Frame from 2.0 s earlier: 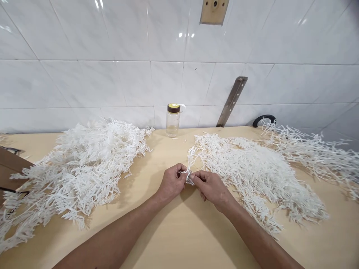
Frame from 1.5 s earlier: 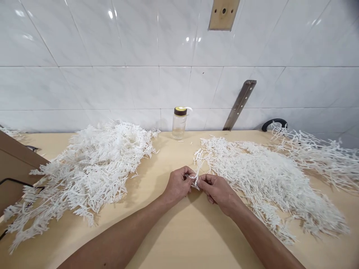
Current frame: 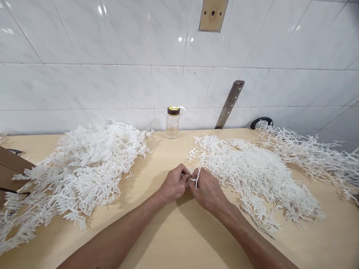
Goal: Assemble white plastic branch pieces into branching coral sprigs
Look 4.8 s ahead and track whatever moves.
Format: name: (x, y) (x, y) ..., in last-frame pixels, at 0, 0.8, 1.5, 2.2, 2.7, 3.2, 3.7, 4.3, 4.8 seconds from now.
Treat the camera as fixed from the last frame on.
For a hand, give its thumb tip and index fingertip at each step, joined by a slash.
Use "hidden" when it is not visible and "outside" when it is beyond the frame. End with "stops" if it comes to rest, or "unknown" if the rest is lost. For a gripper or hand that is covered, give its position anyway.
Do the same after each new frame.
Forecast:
white plastic branching sprig: (198, 167) (193, 165) (196, 169) (196, 169) (194, 168) (191, 162) (188, 161) (192, 167) (193, 167)
left hand: (189, 176)/(189, 178) (190, 170)/(186, 174) (189, 172)/(188, 176) (191, 173)/(187, 175) (187, 173)/(187, 176) (187, 169)/(186, 171) (189, 167)/(183, 170) (192, 170)/(186, 172) (191, 171)/(187, 173)
right hand: (193, 179)/(194, 182) (193, 176)/(191, 179) (193, 181)/(192, 185) (191, 179)/(191, 183) (192, 180)/(190, 183) (197, 176)/(196, 179) (221, 162)/(225, 165) (191, 180)/(189, 183) (190, 180)/(189, 183)

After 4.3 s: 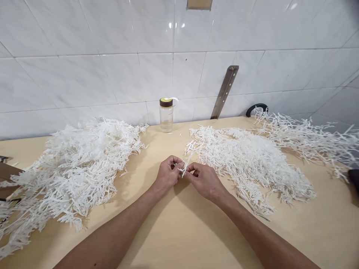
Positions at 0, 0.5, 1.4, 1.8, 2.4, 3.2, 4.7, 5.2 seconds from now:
white plastic branching sprig: (187, 159) (188, 159) (185, 159) (185, 159) (184, 156) (186, 160) (178, 155) (180, 158)
right hand: (187, 172)/(186, 176) (186, 173)/(185, 176) (187, 172)/(185, 174) (186, 173)/(186, 177) (188, 166)/(188, 166) (185, 173)/(183, 176) (193, 159)/(189, 169) (194, 159)/(191, 164)

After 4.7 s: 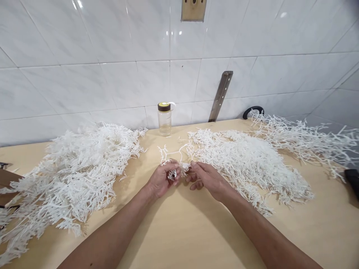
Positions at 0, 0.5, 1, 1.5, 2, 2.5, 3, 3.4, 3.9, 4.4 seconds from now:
white plastic branching sprig: (176, 158) (179, 162) (179, 166) (172, 158) (167, 164) (169, 158) (171, 158) (170, 159) (170, 160) (173, 163)
left hand: (179, 166)/(176, 166) (187, 172)/(184, 170) (191, 174)/(185, 178) (181, 162)/(175, 164) (181, 163)/(175, 166) (181, 161)/(176, 165) (185, 166)/(183, 170) (185, 165)/(184, 171) (183, 165)/(184, 170) (185, 169)/(188, 170)
right hand: (191, 162)/(187, 172) (192, 162)/(190, 167) (196, 164)/(189, 157) (195, 159)/(191, 159) (183, 167)/(182, 172) (188, 166)/(184, 167) (189, 166)/(185, 164) (191, 164)/(189, 163) (190, 164)/(189, 171) (193, 165)/(190, 169)

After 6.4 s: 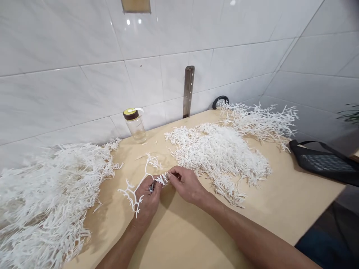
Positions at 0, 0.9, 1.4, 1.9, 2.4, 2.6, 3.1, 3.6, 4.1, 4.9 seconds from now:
white plastic branching sprig: (144, 181) (150, 179) (147, 176) (143, 182) (148, 176) (146, 177) (151, 177) (147, 174) (146, 173) (148, 176)
right hand: (169, 175)/(168, 179) (173, 177)/(174, 183) (204, 152)/(201, 151) (164, 177)/(164, 184) (167, 176)/(168, 183) (167, 177)/(168, 182) (172, 178)/(172, 183) (170, 175)/(172, 179) (169, 176)/(164, 174) (170, 178)/(169, 179)

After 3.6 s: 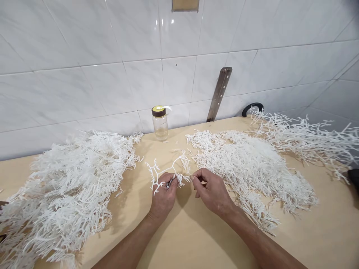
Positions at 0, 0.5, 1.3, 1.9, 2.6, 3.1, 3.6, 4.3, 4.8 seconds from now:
left hand: (176, 178)/(179, 184) (177, 178)/(180, 183) (181, 180)/(185, 188) (181, 181)/(184, 188) (175, 176)/(175, 186) (179, 179)/(181, 185) (180, 180)/(181, 189) (181, 181)/(184, 188) (182, 180)/(184, 189)
right hand: (193, 177)/(194, 183) (193, 178)/(187, 176) (193, 181)/(190, 181) (193, 189)/(193, 192) (208, 174)/(207, 177) (191, 180)/(188, 179) (189, 180)/(188, 183) (191, 182)/(192, 185) (192, 183)/(193, 188)

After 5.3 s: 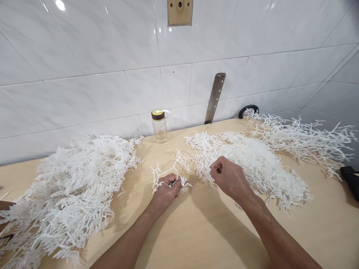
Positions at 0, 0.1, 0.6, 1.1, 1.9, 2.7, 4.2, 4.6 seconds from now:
right hand: (215, 170)/(215, 171) (219, 168)/(219, 170) (193, 181)/(189, 179) (191, 185)/(187, 186) (191, 182)/(189, 187) (192, 186)/(191, 189) (190, 180)/(187, 185) (191, 181)/(190, 189)

